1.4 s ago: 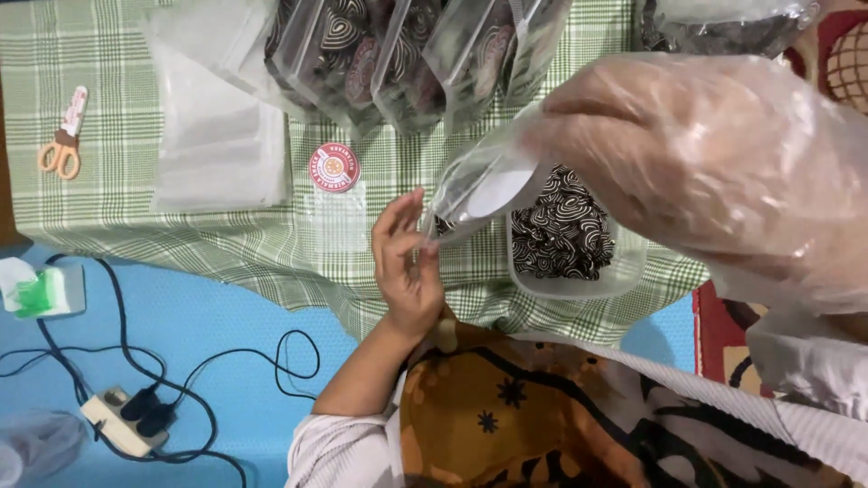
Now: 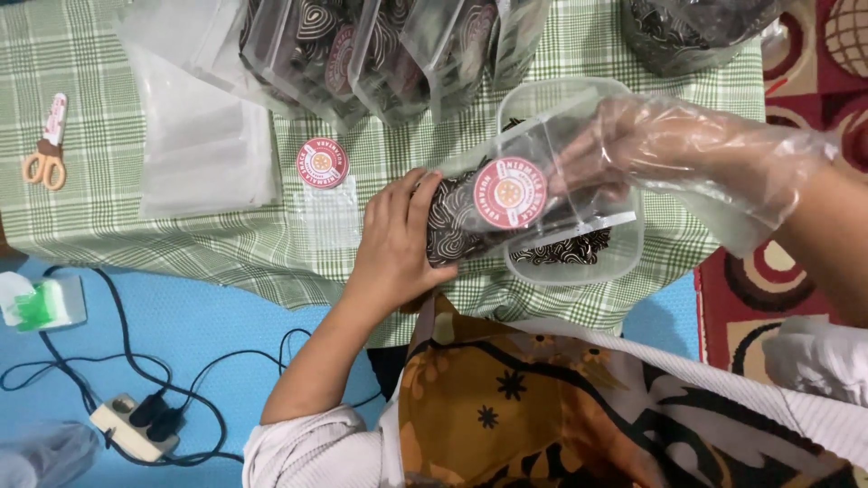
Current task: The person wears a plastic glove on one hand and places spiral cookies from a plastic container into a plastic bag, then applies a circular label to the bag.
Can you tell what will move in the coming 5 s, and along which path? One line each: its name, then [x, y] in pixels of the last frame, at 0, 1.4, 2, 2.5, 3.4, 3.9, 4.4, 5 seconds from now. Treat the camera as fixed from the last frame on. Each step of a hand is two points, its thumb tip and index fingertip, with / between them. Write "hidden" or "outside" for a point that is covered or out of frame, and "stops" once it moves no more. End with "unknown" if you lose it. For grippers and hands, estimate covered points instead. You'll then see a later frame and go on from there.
clear labeled bag of spiral cookies: [522, 194] [528, 202] [515, 199] [506, 186] [449, 192] [450, 195] [459, 198] [470, 210]
left hand: [452, 267]/[434, 173] [486, 256]/[459, 164] [494, 261]/[453, 154] [462, 167]/[457, 167] [398, 197]/[389, 198] [415, 210]/[407, 195] [421, 210]/[419, 206] [440, 216]/[438, 214]
right hand: [569, 177]/[560, 185] [563, 196]/[551, 196] [543, 201]/[525, 192] [612, 157]/[598, 136] [531, 167]/[515, 174] [527, 168]/[515, 175] [525, 186]/[516, 191] [508, 206]/[499, 205]

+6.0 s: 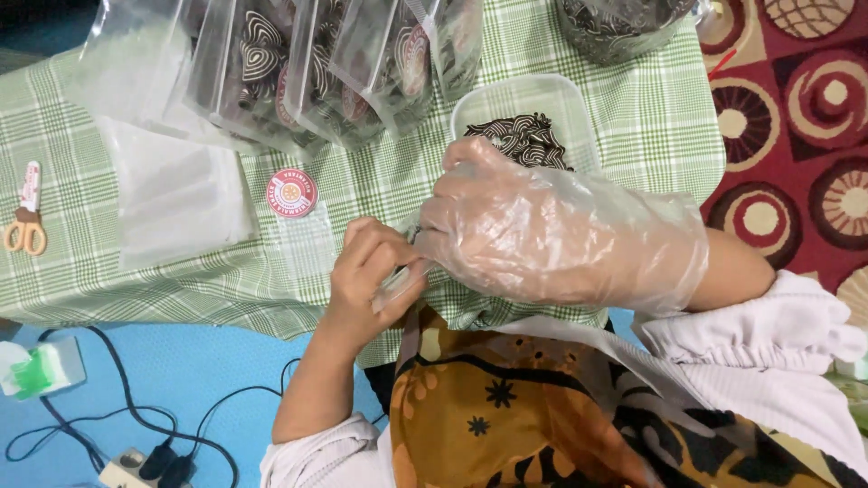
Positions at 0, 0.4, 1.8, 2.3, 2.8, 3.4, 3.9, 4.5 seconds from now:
clear labeled bag of spiral cookies: [411, 252] [403, 260] [418, 219] [369, 241] [467, 262] [460, 266] [414, 214] [398, 226]
left hand: [429, 265]/[420, 259] [418, 260]/[409, 266] [382, 245]/[375, 237] [269, 264]/[275, 227] [405, 266]/[434, 258] [391, 256]/[433, 236] [394, 253]/[382, 223] [399, 255]/[406, 228]
right hand: [465, 258]/[447, 242] [446, 257]/[446, 254] [485, 197]/[474, 186] [491, 269]/[473, 233] [503, 225]/[492, 214] [495, 247]/[476, 240] [494, 235]/[503, 235] [468, 253]/[479, 263]

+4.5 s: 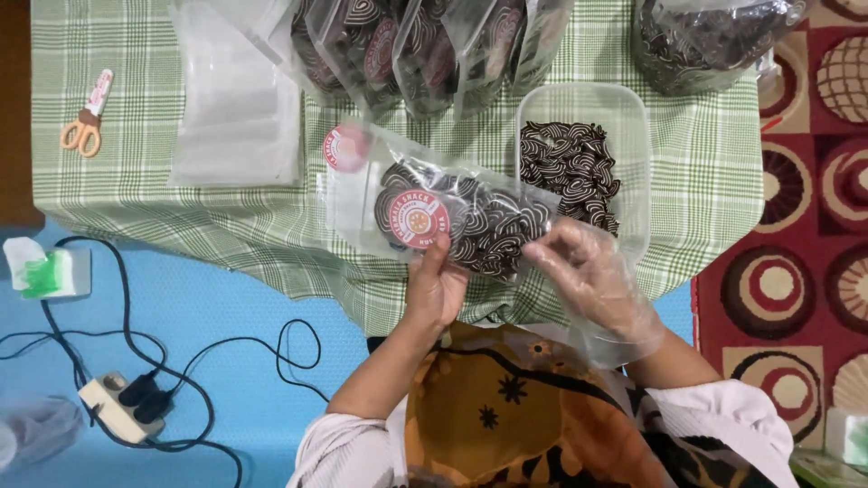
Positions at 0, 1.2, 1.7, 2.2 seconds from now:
clear labeled bag of spiral cookies: [445, 210] [442, 208] [409, 227] [342, 246]
left hand: [433, 240]/[445, 217] [358, 243]/[378, 210] [423, 264]/[408, 220] [369, 277]/[346, 256]
right hand: [517, 248]/[524, 261] [531, 261]/[536, 251] [505, 285]/[502, 283] [645, 206]/[656, 187]

